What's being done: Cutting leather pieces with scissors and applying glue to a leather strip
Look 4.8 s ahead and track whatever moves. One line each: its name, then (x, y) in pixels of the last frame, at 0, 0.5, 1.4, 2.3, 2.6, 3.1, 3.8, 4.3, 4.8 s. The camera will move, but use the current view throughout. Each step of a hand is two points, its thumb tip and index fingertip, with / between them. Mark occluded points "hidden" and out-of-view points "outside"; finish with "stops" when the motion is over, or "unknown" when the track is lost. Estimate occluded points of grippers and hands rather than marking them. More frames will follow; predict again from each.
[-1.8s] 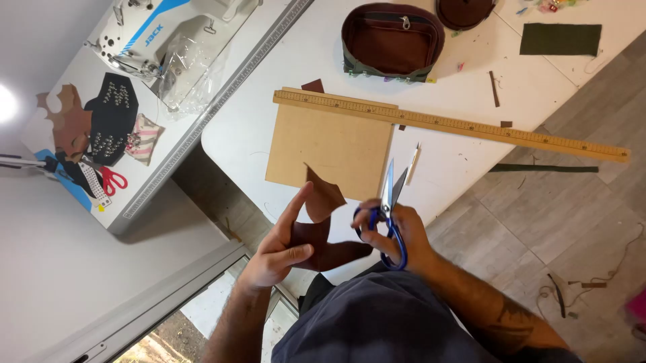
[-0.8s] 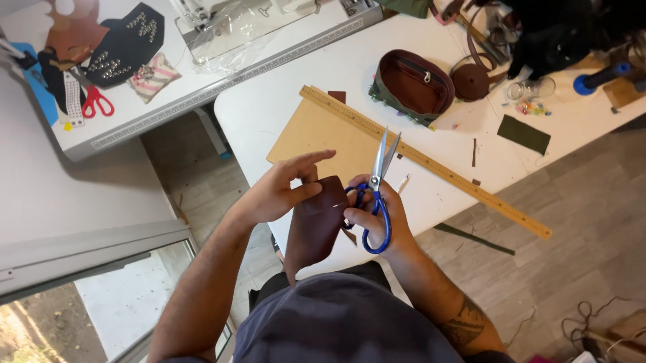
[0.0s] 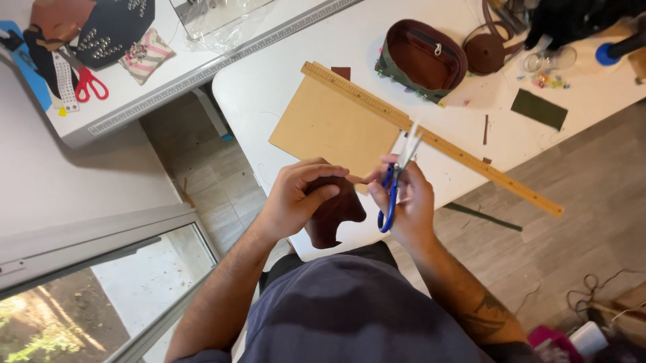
blue-handled scissors: (397, 175) (358, 228) (363, 213) (344, 214) (343, 214) (379, 184) (378, 180) (390, 167) (357, 170)
large brown leather piece: (333, 210) (339, 179) (354, 184) (343, 181) (342, 179) (334, 182) (334, 190) (319, 205) (312, 185)
left hand: (339, 187)/(347, 174) (330, 166)/(336, 155) (338, 177)/(335, 163) (336, 182)/(330, 177) (334, 181)/(329, 177) (326, 175)/(321, 162) (334, 175)/(329, 135) (327, 207)/(358, 146) (296, 194)/(294, 180)
right hand: (370, 184)/(382, 159) (363, 236)/(335, 238) (357, 217)/(349, 237) (336, 219)/(329, 228) (335, 219)/(329, 228) (368, 190)/(356, 181) (347, 197)/(358, 174) (368, 188)/(373, 166) (326, 177)/(342, 168)

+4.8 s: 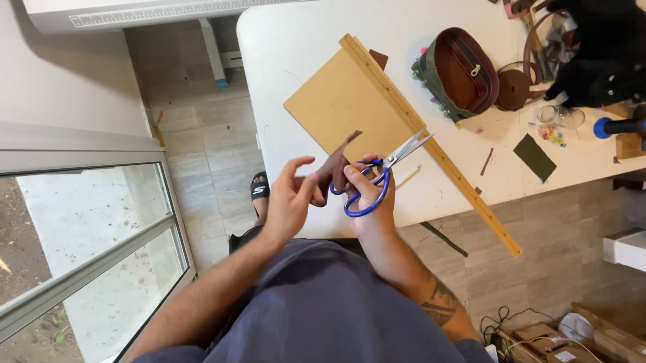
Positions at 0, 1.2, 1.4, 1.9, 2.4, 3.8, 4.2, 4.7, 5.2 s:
blue-handled scissors: (384, 167) (379, 221) (363, 230) (360, 225) (360, 227) (363, 228) (363, 229) stops
large brown leather piece: (333, 169) (317, 153) (314, 153) (319, 161) (321, 161) (326, 159) (329, 159) (324, 158) (332, 165)
left hand: (315, 173)/(316, 158) (342, 180)/(323, 125) (346, 185)/(323, 129) (350, 190)/(330, 133) (351, 192)/(332, 133) (357, 194)/(336, 132) (359, 194)/(337, 132) (348, 178)/(345, 147) (353, 189)/(351, 148)
right hand: (350, 166)/(368, 161) (361, 238)/(355, 213) (352, 248)/(341, 222) (353, 236)/(339, 225) (351, 234)/(340, 223) (354, 231)/(343, 232) (353, 231)/(346, 233) (355, 233)/(346, 232) (359, 230)/(350, 233)

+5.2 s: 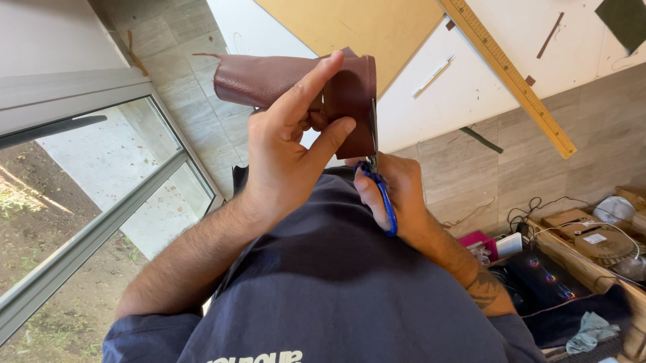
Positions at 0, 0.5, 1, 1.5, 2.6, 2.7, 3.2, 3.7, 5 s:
blue-handled scissors: (372, 166) (375, 184) (444, 129) (461, 114) (419, 85) (393, 101) (369, 104) (373, 116) (401, 94)
large brown leather piece: (311, 91) (316, 77) (357, 90) (312, 62) (342, 16) (322, 45) (314, 38) (308, 49) (312, 56)
left hand: (348, 121)/(334, 59) (350, 131)/(325, 49) (371, 140)/(368, 72) (303, 102)/(307, 60) (329, 94)/(308, 42) (323, 126)/(310, 81) (329, 76)/(344, 67) (313, 89)/(324, 63) (320, 112)/(332, 62)
right hand: (360, 177)/(352, 176) (363, 194)/(357, 176) (375, 134)/(406, 95) (398, 130)/(423, 102) (386, 97)/(404, 77) (369, 111)/(382, 96) (348, 109)/(363, 101) (355, 127)/(366, 113) (385, 96)/(398, 92)

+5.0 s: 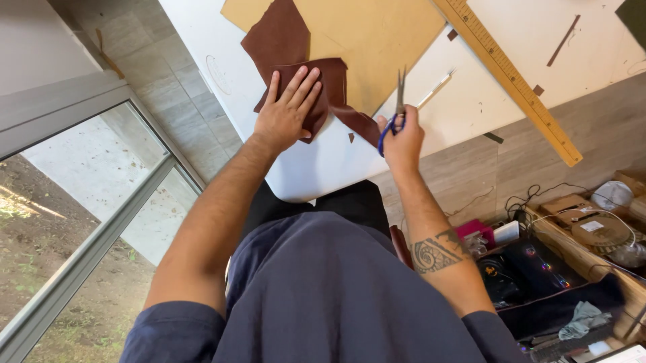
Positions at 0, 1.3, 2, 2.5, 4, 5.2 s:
blue-handled scissors: (397, 116) (349, 155) (375, 197) (386, 213) (375, 207) (373, 204)
large brown leather piece: (298, 76) (307, 103) (333, 137) (336, 169) (326, 171) (332, 170)
left hand: (310, 135)/(320, 82) (312, 120)/(311, 99) (331, 171)/(347, 130) (330, 186)/(351, 129) (308, 188)/(346, 117) (317, 191)/(352, 105)
right hand: (380, 118)/(394, 113) (342, 170)/(339, 154) (380, 223)/(351, 191) (387, 244)/(360, 200) (368, 233)/(358, 205) (364, 224)/(357, 203)

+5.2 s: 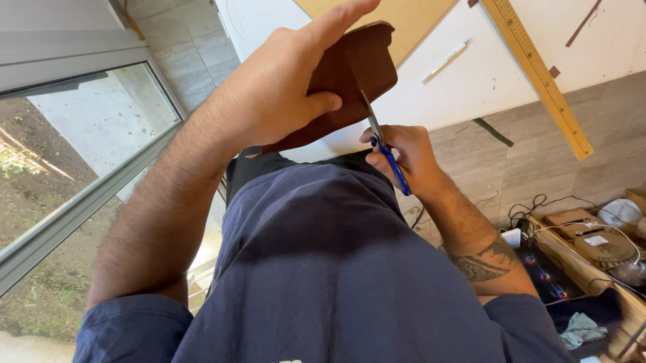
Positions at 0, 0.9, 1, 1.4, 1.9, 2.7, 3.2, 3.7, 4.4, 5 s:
blue-handled scissors: (380, 140) (377, 139) (376, 139) (372, 133) (371, 132) (367, 120) (438, 81) (445, 120) (410, 140) (417, 110)
large brown leather piece: (343, 79) (339, 88) (338, 88) (332, 90) (323, 97) (321, 93) (283, 57) outside outside outside
narrow brown leather strip: hidden hidden hidden hidden hidden hidden outside outside (348, 26) (360, 119)
left hand: (326, 105)/(371, 1) (330, 111)/outside (330, 114)/outside (334, 116)/outside (328, 91)/outside (336, 100)/outside (289, 75)/outside unknown
right hand: (369, 155)/(363, 142) (366, 153)/(361, 141) (363, 152)/(362, 145) (361, 148)/(358, 138) (357, 146)/(357, 139) (352, 131)/(351, 124) (421, 89)/(405, 79) (434, 116)/(420, 113) (398, 139)/(389, 133) (372, 112)/(392, 93)

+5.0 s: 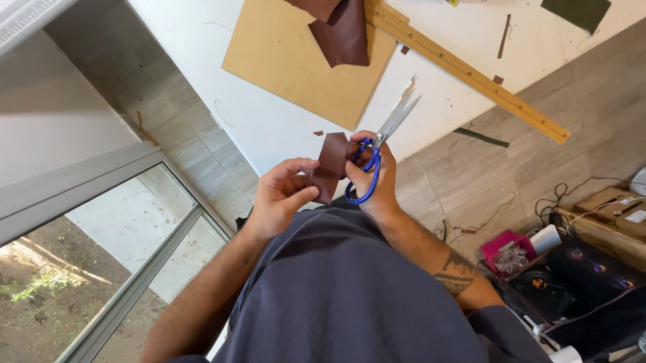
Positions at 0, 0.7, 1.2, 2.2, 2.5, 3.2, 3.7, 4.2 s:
blue-handled scissors: (376, 146) (379, 175) (353, 202) (363, 188) (362, 185) (390, 166) (392, 162) (398, 164)
narrow brown leather strip: (330, 166) (324, 152) (322, 143) (346, 157) (344, 156) (336, 161) (339, 157) (330, 147)
left hand: (317, 190)/(316, 158) (323, 143)/(327, 150) (318, 146)/(319, 152) (345, 162)/(341, 170) (345, 159)/(342, 167) (332, 152)/(333, 159) (339, 194)/(340, 169) (324, 165)/(324, 140)
right hand: (341, 157)/(353, 139) (356, 182)/(361, 159) (342, 215)/(337, 205) (350, 192)/(351, 209) (348, 187)/(350, 205) (362, 194)/(366, 151) (353, 182)/(364, 160) (375, 171)/(375, 159)

